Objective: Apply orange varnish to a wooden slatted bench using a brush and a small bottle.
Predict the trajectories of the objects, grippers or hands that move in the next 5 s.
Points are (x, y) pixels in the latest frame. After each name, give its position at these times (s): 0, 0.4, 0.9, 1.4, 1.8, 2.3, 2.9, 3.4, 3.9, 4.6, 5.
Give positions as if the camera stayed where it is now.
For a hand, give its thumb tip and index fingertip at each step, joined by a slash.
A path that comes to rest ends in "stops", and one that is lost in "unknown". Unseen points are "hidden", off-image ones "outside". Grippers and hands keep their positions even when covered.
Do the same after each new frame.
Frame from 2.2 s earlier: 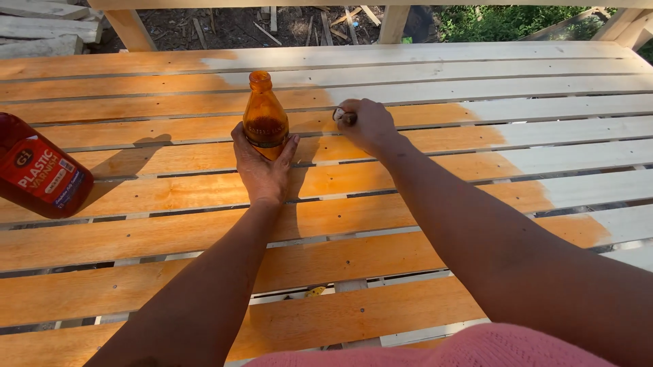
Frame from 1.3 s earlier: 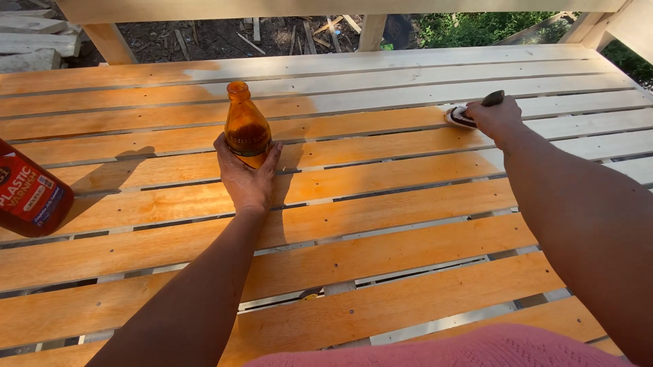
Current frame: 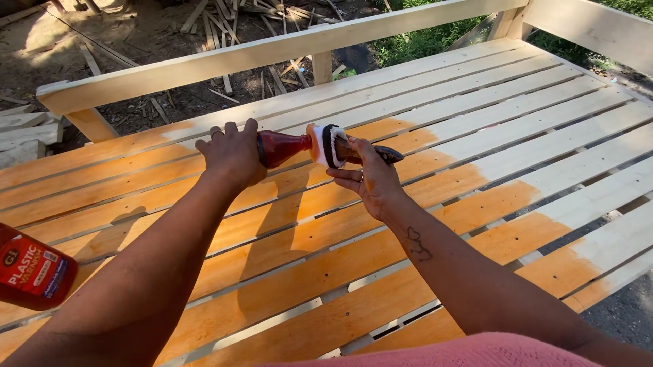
small open amber glass bottle: (278, 148) (231, 147) (184, 171) (185, 172) (177, 169) (176, 166) (176, 168) (172, 166) stops
brush wrapped in white cloth: (343, 149) (298, 128) (328, 131) (242, 161) (352, 115) (316, 125) (253, 137) (222, 137) (331, 96) (330, 94) (255, 127)
left hand: (260, 171)/(252, 130) (252, 175)/(221, 158) (216, 177)/(175, 170) (214, 177)/(173, 172) (209, 177)/(170, 173) (209, 175)/(170, 171) (207, 174)/(168, 170) (204, 174)/(166, 170) (197, 174)/(157, 171) stops
right hand: (356, 138)/(344, 143) (328, 121)/(300, 129) (326, 148)/(323, 129) (242, 177)/(235, 156) (346, 121)/(348, 111) (317, 135)/(314, 119) (256, 148)/(249, 130) (222, 148)/(219, 133) (326, 100)/(330, 93) (324, 98)/(330, 90) (259, 133)/(254, 121)

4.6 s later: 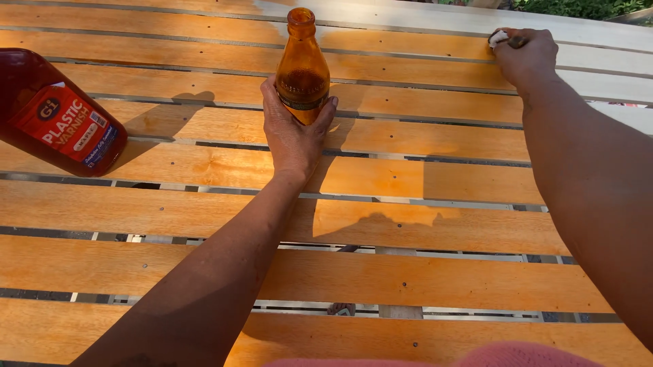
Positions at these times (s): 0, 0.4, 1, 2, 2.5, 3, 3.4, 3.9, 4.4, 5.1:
small open amber glass bottle: (302, 71) (303, 71) (292, 74) (174, 60) (177, 53) (169, 57) (178, 57) (206, 60) (223, 68) (288, 87)
brush wrapped in white cloth: (504, 40) (398, 52) (332, 52) (335, 28) (292, 23) (258, 38) (306, 34) (386, 37) (426, 74) (386, 138)
left hand: (334, 98)/(289, 73) (333, 98)/(289, 72) (327, 100)/(278, 74) (214, 89)/(164, 64) (217, 79)/(168, 57) (212, 75)/(161, 60) (219, 79)/(167, 61) (242, 85)/(189, 62) (257, 93)/(205, 67) (310, 126)/(274, 87)
right hand: (495, 43)/(506, 33) (401, 63)/(399, 42) (329, 63)/(332, 42) (332, 33)/(332, 25) (286, 30)/(291, 24) (255, 46)/(254, 28) (306, 47)/(309, 24) (380, 38)/(382, 27) (410, 80)/(418, 62) (431, 129)/(399, 127)

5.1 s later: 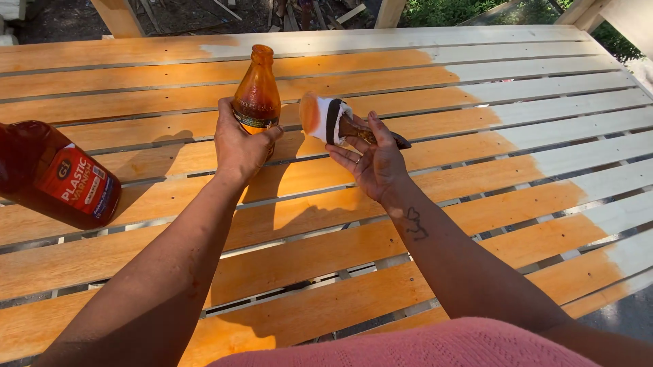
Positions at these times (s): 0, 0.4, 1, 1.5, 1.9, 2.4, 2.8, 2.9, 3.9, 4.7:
small open amber glass bottle: (256, 96) (272, 95) (272, 98) (262, 62) (227, 51) (187, 61) (172, 58) (174, 52) (172, 49) (169, 49)
brush wrapped in white cloth: (343, 123) (356, 108) (356, 81) (336, 74) (290, 31) (253, 39) (344, 33) (301, 29) (305, 9) outside
left hand: (280, 125)/(244, 99) (290, 132)/(257, 101) (273, 142)/(245, 93) (240, 94)/(228, 33) (248, 88)/(207, 56) (221, 77)/(175, 57) (212, 71)/(164, 55) (212, 68)/(161, 54) (209, 65)/(156, 48) (207, 67)/(153, 49)
right hand: (375, 108)/(351, 114) (392, 102)/(363, 104) (391, 80)/(365, 77) (349, 71)/(339, 62) (317, 33)/(296, 36) (251, 43)/(254, 19) (331, 43)/(342, 28) (291, 43)/(298, 21) (308, 19)/(308, 0) outside

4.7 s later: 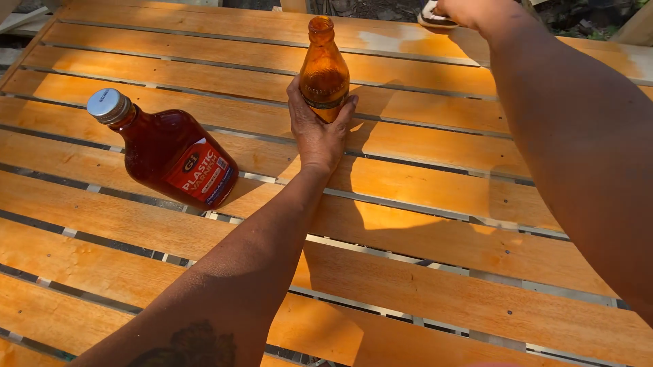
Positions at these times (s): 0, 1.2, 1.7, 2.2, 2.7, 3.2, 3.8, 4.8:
brush wrapped in white cloth: (435, 15) (349, 36) (388, 40) (569, 81) (359, 61) (533, 68) (478, 57) (430, 51)
right hand: (427, 9)/(445, 0) (355, 36)/(361, 41) (315, 44)/(313, 39) (569, 87)/(566, 72) (351, 72)/(344, 53) (529, 65)/(541, 59) (477, 66)/(484, 50) (425, 51)/(429, 41)

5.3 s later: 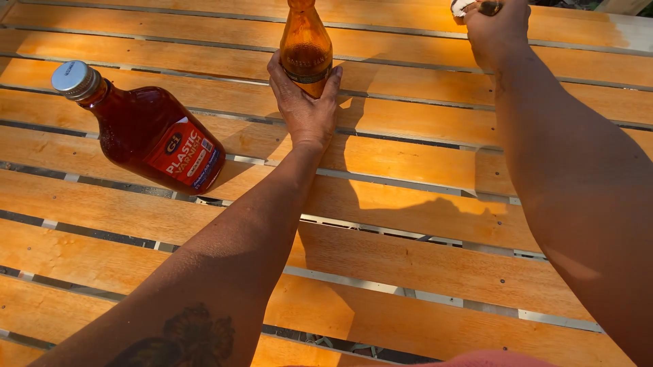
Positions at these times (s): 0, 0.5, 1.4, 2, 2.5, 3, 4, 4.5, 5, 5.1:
small open amber glass bottle: (306, 49) (297, 54) (565, 248) (624, 289) outside outside outside outside outside outside
brush wrapped in white cloth: (471, 7) (610, 57) outside outside outside outside outside outside outside outside
left hand: (335, 66)/(283, 41) (329, 73)/(277, 48) (544, 306)/(525, 236) (547, 299)/(600, 236) (597, 345)/outside outside outside outside outside outside
right hand: (456, 8)/(456, 2) (610, 69)/(621, 58) outside outside outside outside outside outside outside outside

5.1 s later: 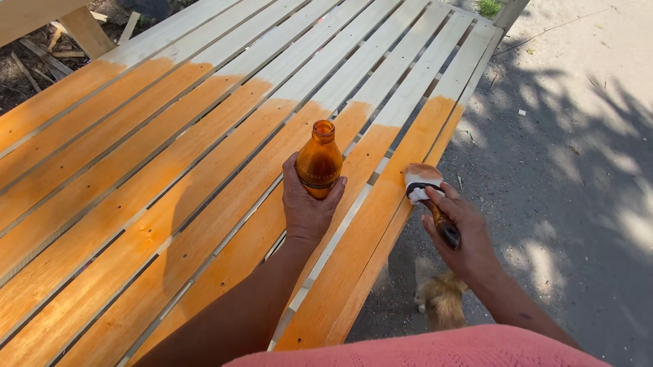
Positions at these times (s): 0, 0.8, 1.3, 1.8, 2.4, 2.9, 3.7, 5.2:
small open amber glass bottle: (318, 161) (326, 163) (326, 166) (324, 159) (324, 158) (321, 159) (301, 149) (259, 131)
brush wrapped in white cloth: (428, 197) (415, 116) (375, 160) (375, 145) (389, 143) (400, 128) (396, 145) (385, 93)
left hand: (348, 180)/(312, 153) (349, 180)/(309, 152) (351, 182)/(307, 152) (350, 178)/(310, 149) (352, 179)/(315, 151) (346, 181)/(310, 153) (294, 189)/(273, 139) (286, 144)/(249, 122)
right hand: (429, 216)/(435, 185) (414, 129)/(418, 110) (380, 172)/(375, 146) (377, 164)/(374, 139) (386, 164)/(386, 140) (397, 140)/(399, 121) (425, 140)/(402, 145) (379, 102)/(381, 83)

